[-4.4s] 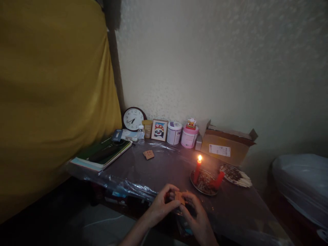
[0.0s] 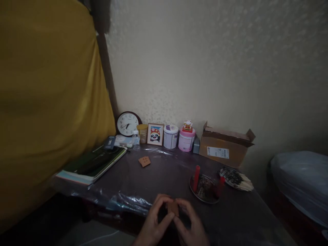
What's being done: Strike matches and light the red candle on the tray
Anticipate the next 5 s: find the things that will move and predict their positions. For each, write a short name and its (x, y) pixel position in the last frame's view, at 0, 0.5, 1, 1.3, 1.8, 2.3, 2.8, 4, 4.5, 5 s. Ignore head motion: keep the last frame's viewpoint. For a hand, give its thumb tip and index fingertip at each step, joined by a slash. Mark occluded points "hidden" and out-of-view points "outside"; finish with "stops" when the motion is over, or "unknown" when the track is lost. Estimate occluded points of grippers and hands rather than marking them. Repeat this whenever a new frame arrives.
small brown matchbox: (173, 208) (174, 205) (174, 203) (174, 203) (175, 201) (175, 201) (177, 202) (178, 216) (176, 219) (175, 222)
left hand: (173, 213)/(174, 204) (173, 210)/(172, 197) (169, 200)/(175, 197) (170, 199)/(174, 196) (172, 199)/(176, 194) (171, 199)/(176, 194) (173, 199)/(178, 194) (173, 206)/(184, 213) (173, 211)/(183, 213) (176, 217)/(184, 214)
right hand: (175, 215)/(174, 203) (177, 212)/(177, 201) (177, 211)/(177, 198) (176, 210)/(176, 197) (177, 207)/(177, 196) (178, 208)/(177, 195) (179, 208)/(177, 195) (185, 206)/(185, 209) (186, 209)/(185, 212) (184, 214)/(183, 219)

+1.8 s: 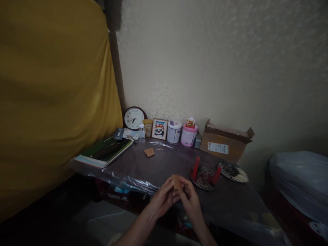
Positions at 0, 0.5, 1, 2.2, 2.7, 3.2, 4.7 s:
small brown matchbox: (177, 183) (177, 183) (178, 184) (179, 195) (177, 197) (176, 200) (175, 206)
left hand: (174, 181)/(178, 178) (174, 181)/(178, 178) (175, 182)/(180, 178) (175, 188)/(184, 193) (175, 191)/(183, 194) (177, 196)/(184, 195) (177, 200)/(182, 199)
right hand: (179, 187)/(179, 180) (179, 188)/(179, 179) (180, 189)/(179, 179) (185, 187)/(185, 191) (186, 191)/(185, 193) (184, 194)/(183, 198) (184, 205)/(183, 209)

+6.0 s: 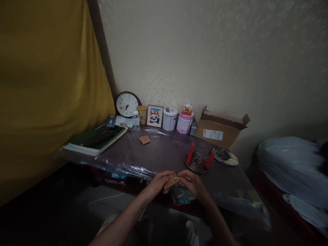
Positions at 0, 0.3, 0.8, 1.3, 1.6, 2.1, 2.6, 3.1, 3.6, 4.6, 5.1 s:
small brown matchbox: (170, 182) (170, 182) (171, 175) (170, 175) (169, 173) (169, 174) (170, 174) (175, 170) (175, 171) (175, 173) (172, 168)
wooden matchstick: (177, 178) (177, 177) (186, 168) (184, 169) (181, 170) hidden hidden hidden hidden hidden (188, 168)
left hand: (171, 176)/(175, 173) (171, 175)/(175, 172) (170, 170)/(172, 166) (169, 169)/(170, 164) (168, 168)/(169, 162) (169, 169)/(169, 162) (169, 168)/(171, 167) (173, 173)/(174, 164) (175, 178)/(175, 166) (175, 178)/(176, 168) (171, 172)/(172, 165)
right hand: (178, 177)/(179, 177) (177, 176)/(179, 178) (189, 168)/(191, 173) (188, 169)/(190, 173) (179, 176)/(180, 168) (172, 182)/(174, 167) (175, 179)/(176, 168) (179, 175)/(180, 166) (179, 176)/(181, 167) (179, 177)/(180, 168) (191, 169)/(189, 166)

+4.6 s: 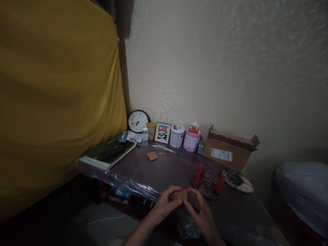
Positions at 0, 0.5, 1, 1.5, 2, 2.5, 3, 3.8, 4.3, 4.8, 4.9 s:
small brown matchbox: (182, 195) (180, 190) (181, 191) (186, 196) (183, 206) (178, 209) (181, 213) (183, 212) (183, 210) (184, 211) (185, 211)
wooden matchstick: hidden (196, 191) (196, 190) (196, 191) (195, 194) (199, 202) (194, 211) (191, 212) (200, 211) (199, 206) (197, 207)
left hand: (183, 201)/(183, 190) (179, 194)/(179, 186) (181, 197)/(181, 188) (184, 200)/(184, 193) (181, 211)/(182, 204) (174, 212)/(177, 205) (181, 221)/(180, 209) (181, 217)/(181, 210) (181, 214)/(181, 208) (182, 215)/(183, 209) (183, 215)/(183, 209)
right hand: (187, 201)/(188, 191) (199, 192)/(197, 189) (199, 192)/(196, 189) (200, 192)/(197, 191) (200, 193)/(196, 192) (205, 201)/(201, 199) (202, 216)/(197, 211) (198, 225)/(193, 217) (206, 223)/(200, 216) (205, 211)/(201, 208) (204, 214)/(201, 212)

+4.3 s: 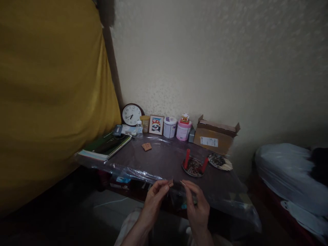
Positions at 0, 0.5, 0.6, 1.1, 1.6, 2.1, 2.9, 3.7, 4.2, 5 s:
wooden matchstick: (183, 183) (184, 181) (182, 181) (179, 184) (187, 178) (188, 177) (192, 175) (192, 173) (192, 174) (194, 171)
left hand: (168, 187)/(168, 183) (168, 187)/(170, 183) (169, 187)/(170, 183) (169, 187)/(169, 183) (169, 186)/(170, 182) (164, 187)/(165, 183) (161, 189)/(162, 184) stops
right hand: (186, 191)/(182, 186) (188, 184)/(186, 183) (186, 186)/(184, 185) (184, 192)/(181, 188) (190, 182)/(188, 180) (193, 180)/(191, 178) (197, 178)/(195, 178) (198, 176)/(196, 176) (198, 176)/(196, 176) (200, 173)/(196, 173)

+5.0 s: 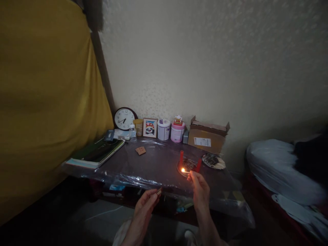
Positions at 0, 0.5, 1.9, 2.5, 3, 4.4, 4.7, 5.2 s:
small brown matchbox: (158, 192) (159, 191) (165, 178) (167, 166) (164, 165) stops
wooden matchstick: (187, 172) (186, 172) (186, 170) (184, 169) (183, 165) (186, 148) stops
left hand: (156, 194)/(158, 191) (156, 194)/(159, 191) (163, 179)/(163, 176) (165, 167)/(166, 165) (162, 166)/(163, 164) stops
right hand: (193, 174)/(190, 174) (192, 173)/(191, 173) (191, 173)/(191, 173) (189, 172)/(188, 173) (187, 168)/(186, 169) (189, 150)/(188, 151) stops

